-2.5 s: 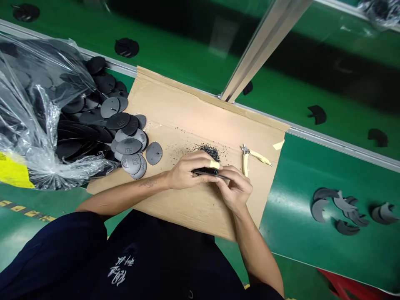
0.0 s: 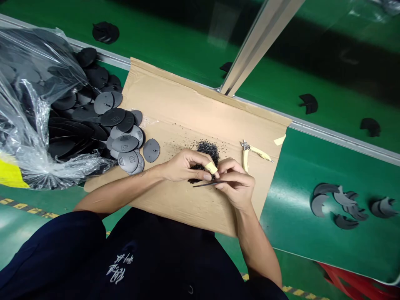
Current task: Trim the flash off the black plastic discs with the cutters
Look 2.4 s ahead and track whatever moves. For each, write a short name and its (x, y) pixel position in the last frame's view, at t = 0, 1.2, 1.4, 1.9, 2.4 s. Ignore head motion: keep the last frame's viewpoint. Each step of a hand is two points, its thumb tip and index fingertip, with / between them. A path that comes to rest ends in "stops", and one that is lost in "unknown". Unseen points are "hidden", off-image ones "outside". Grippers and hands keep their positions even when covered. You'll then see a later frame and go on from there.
black plastic disc: (211, 182) (212, 162) (210, 163) (211, 165) (213, 166)
left hand: (214, 180)/(218, 178) (213, 158)/(217, 145) (211, 159)/(216, 146) (212, 161)/(217, 147) (212, 163)/(219, 148)
right hand: (215, 182)/(215, 181) (211, 166)/(214, 170) (210, 166)/(215, 172) (213, 166)/(217, 170) (216, 164)/(220, 172)

